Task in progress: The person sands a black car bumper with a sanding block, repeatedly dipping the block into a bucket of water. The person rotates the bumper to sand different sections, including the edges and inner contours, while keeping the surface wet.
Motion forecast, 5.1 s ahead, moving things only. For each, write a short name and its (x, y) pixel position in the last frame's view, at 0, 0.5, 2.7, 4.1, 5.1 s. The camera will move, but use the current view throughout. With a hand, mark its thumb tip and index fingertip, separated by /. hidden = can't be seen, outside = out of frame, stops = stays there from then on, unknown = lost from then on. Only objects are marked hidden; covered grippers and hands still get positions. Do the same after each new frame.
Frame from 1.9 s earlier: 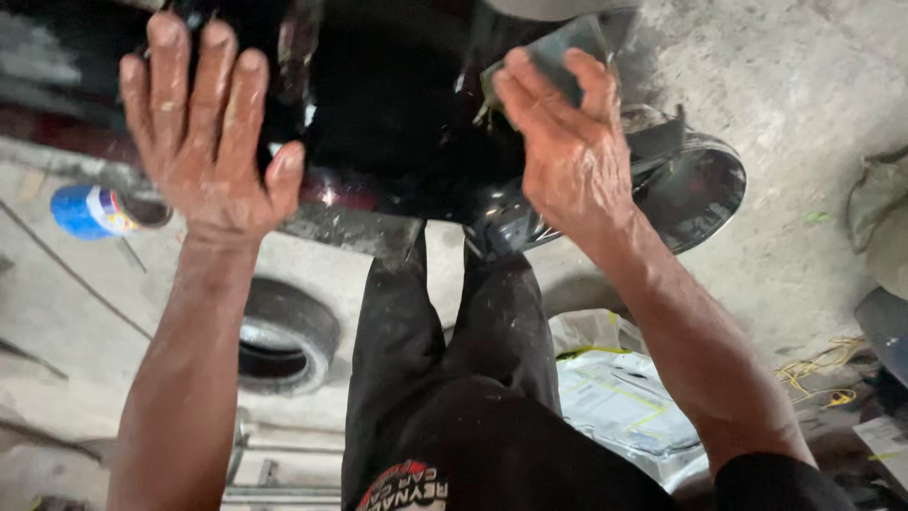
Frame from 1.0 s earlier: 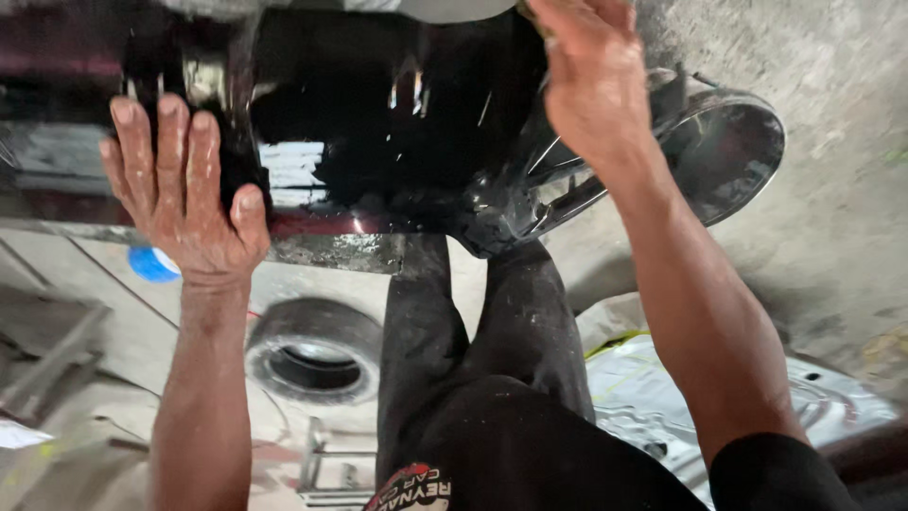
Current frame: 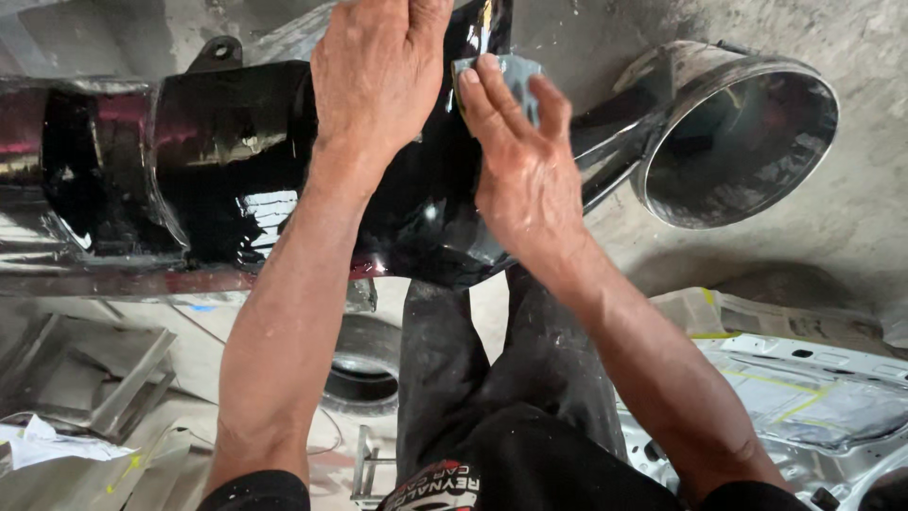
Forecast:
grey and yellow sanding block: (504, 91) (519, 40) (663, 126) (639, 83) hidden
glossy black car bumper: (263, 170) (258, 169) hidden (380, 175) (390, 162)
left hand: outside outside/(416, 13) unknown
right hand: (519, 125)/(477, 51) (502, 129)/(472, 47) (620, 163)/(605, 121) (649, 115)/(641, 86) (643, 120)/(644, 82)

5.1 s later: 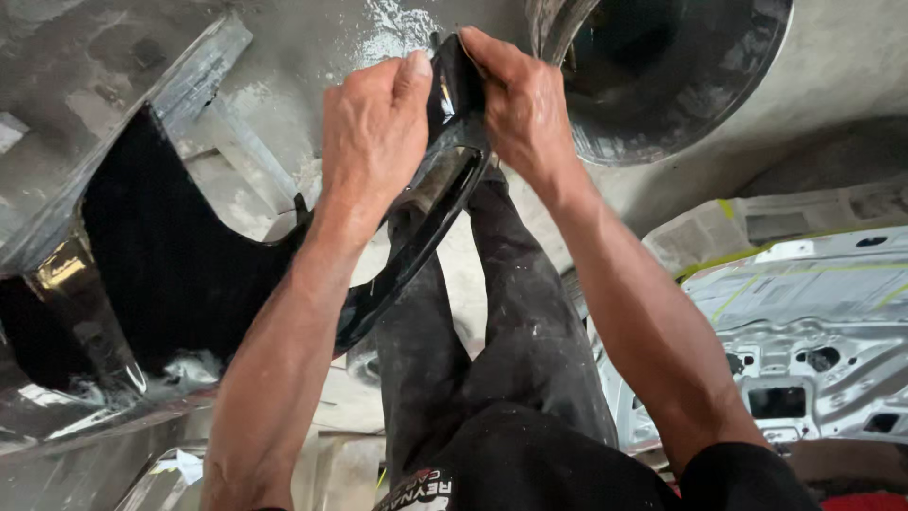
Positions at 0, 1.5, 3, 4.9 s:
glossy black car bumper: (170, 284) (106, 294) (83, 297) (138, 248)
left hand: (424, 56)/(408, 99) outside/(443, 63) (418, 6)/(434, 51) (488, 330)/(475, 299)
right hand: (491, 81)/(468, 39) (499, 123)/(483, 76) (491, 144)/(472, 84) (540, 136)/(563, 130)

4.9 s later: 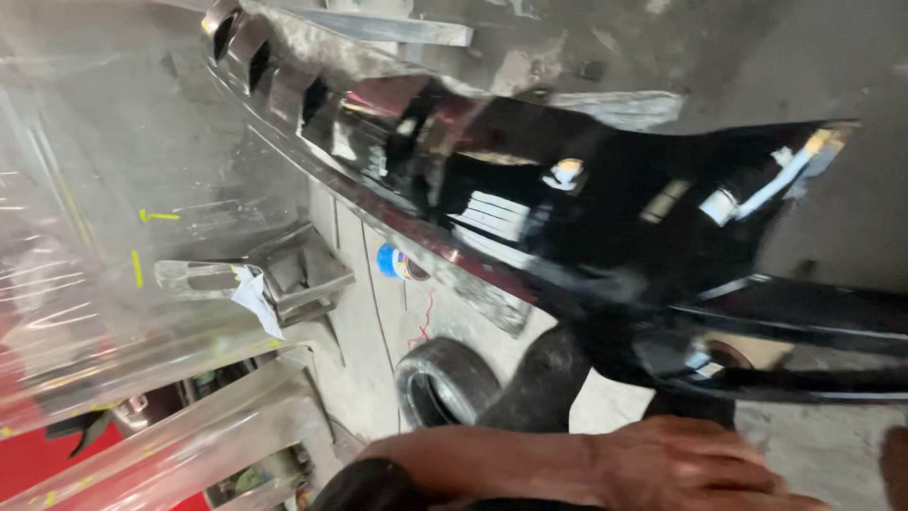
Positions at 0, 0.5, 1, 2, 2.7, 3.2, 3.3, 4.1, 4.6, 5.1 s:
grey and yellow sanding block: hidden hidden (665, 360) (568, 420) (604, 331) (640, 279) (658, 251) (638, 242) (642, 202) (734, 211)
glossy black car bumper: (525, 192) (525, 192) (525, 192) (525, 192) (439, 163) (454, 194) stops
left hand: outside/(787, 491) (475, 366)/(484, 355) (388, 278)/(392, 262) (530, 427)/(526, 417) (492, 178)/(492, 118) (514, 195)/(524, 114) (512, 198)/(523, 116) (515, 201)/(527, 115) stops
right hand: (839, 406)/(869, 426) (748, 387)/(769, 412) (644, 384)/(660, 385) (542, 451)/(574, 435) (574, 365)/(608, 324) (606, 328)/(647, 262) (643, 289)/(685, 216) (633, 271)/(663, 193) (635, 237)/(646, 176) (691, 263)/(727, 210)

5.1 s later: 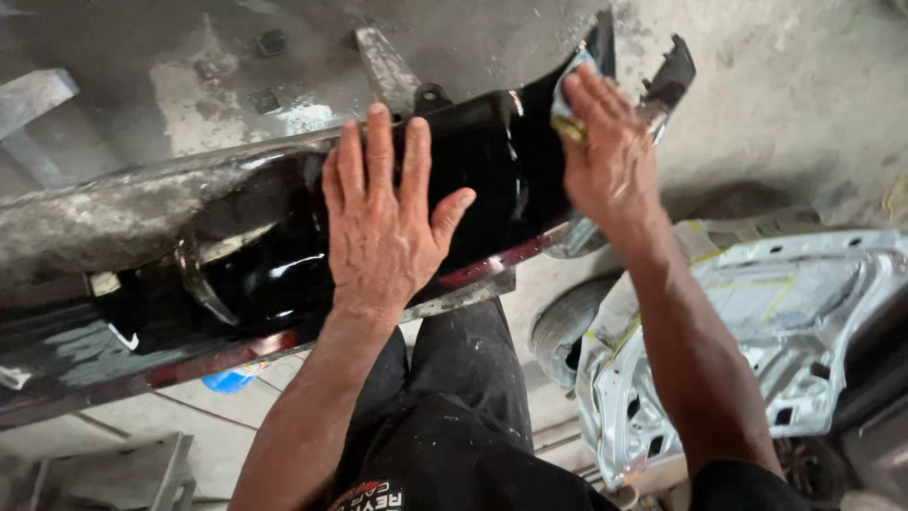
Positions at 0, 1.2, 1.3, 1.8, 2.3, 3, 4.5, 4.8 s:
grey and yellow sanding block: (575, 97) (594, 60) (590, 147) (578, 190) (618, 131) (565, 208) (527, 217) (508, 159)
glossy black car bumper: (305, 248) (301, 251) (304, 245) (379, 211) (393, 211) (377, 215) (311, 234) (303, 240)
left hand: (471, 192)/(416, 124) (462, 192)/(410, 126) (460, 192)/(409, 126) (456, 191)/(403, 127) (449, 196)/(399, 135) (436, 187)/(390, 130) (453, 166)/(415, 114) (451, 163)/(414, 116)
right hand: (573, 144)/(572, 99) (582, 96)/(593, 47) (579, 163)/(591, 113) (571, 197)/(593, 152) (607, 168)/(633, 117) (557, 239)/(569, 187) (527, 251)/(525, 209) (512, 223)/(515, 158)

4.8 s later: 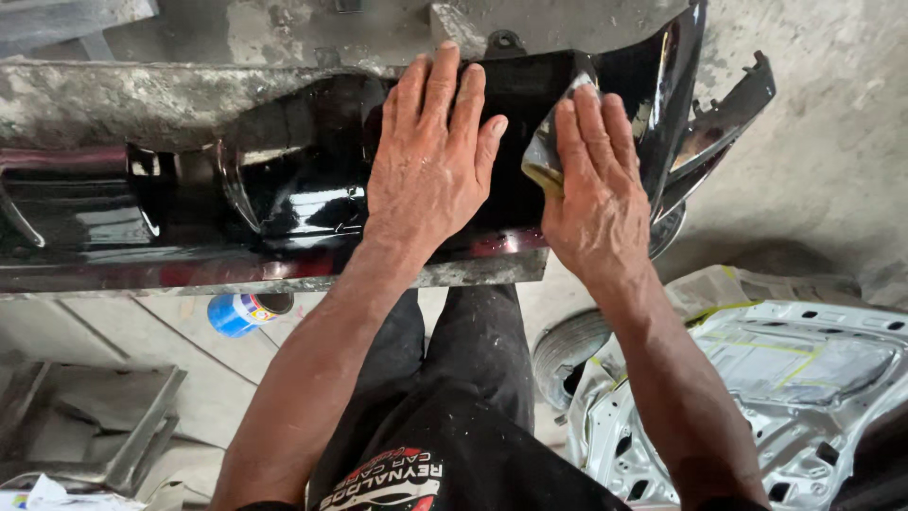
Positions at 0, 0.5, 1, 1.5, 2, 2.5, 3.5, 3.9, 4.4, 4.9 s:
grey and yellow sanding block: (559, 136) (581, 124) (564, 95) (586, 91) (530, 89) (570, 112) (608, 162) (629, 134) (645, 90) (658, 104)
glossy black car bumper: (333, 177) (335, 180) (328, 180) (320, 183) (319, 181) (345, 174) (385, 166) (388, 170) (391, 170) (397, 173)
left hand: (500, 125)/(473, 68) (508, 129)/(479, 70) (516, 129)/(483, 70) (509, 145)/(489, 83) (342, 168)/(276, 114) (339, 183)/(278, 128) (327, 186)/(278, 137) (323, 183)/(273, 134) (323, 186)/(277, 137) (317, 190)/(271, 131)
right hand: (548, 205)/(567, 135) (571, 135)/(578, 78) (558, 126)/(559, 82) (585, 120)/(577, 71) (560, 122)/(533, 80) (564, 133)/(531, 90) (616, 172)/(607, 106) (638, 155)/(628, 87) (640, 134)/(644, 77) (652, 111)/(666, 58)

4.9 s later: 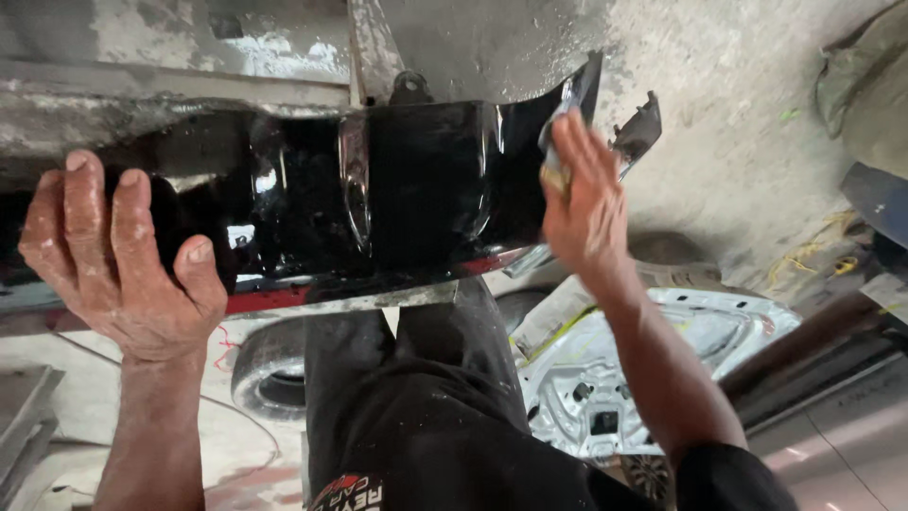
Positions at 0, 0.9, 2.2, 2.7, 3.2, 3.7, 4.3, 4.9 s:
grey and yellow sanding block: (559, 142) (536, 154) (606, 190) (388, 286) (362, 218) (366, 199) (333, 181) (357, 216)
glossy black car bumper: (291, 213) (290, 209) (291, 207) (228, 205) (79, 191) (19, 193) (33, 216) (64, 206)
left hand: (192, 239)/(131, 166) (185, 232)/(130, 168) (191, 220)/(137, 163) (210, 192)/(147, 139) (252, 151)/(179, 101) (212, 163)/(152, 111) (194, 175)/(116, 118) (191, 180)/(113, 125)
right hand: (553, 148)/(567, 101) (518, 218)/(517, 165) (585, 188)/(599, 175) (415, 296)/(383, 254) (349, 248)/(348, 179) (369, 238)/(364, 182) (307, 208)/(325, 143) (330, 240)/(347, 174)

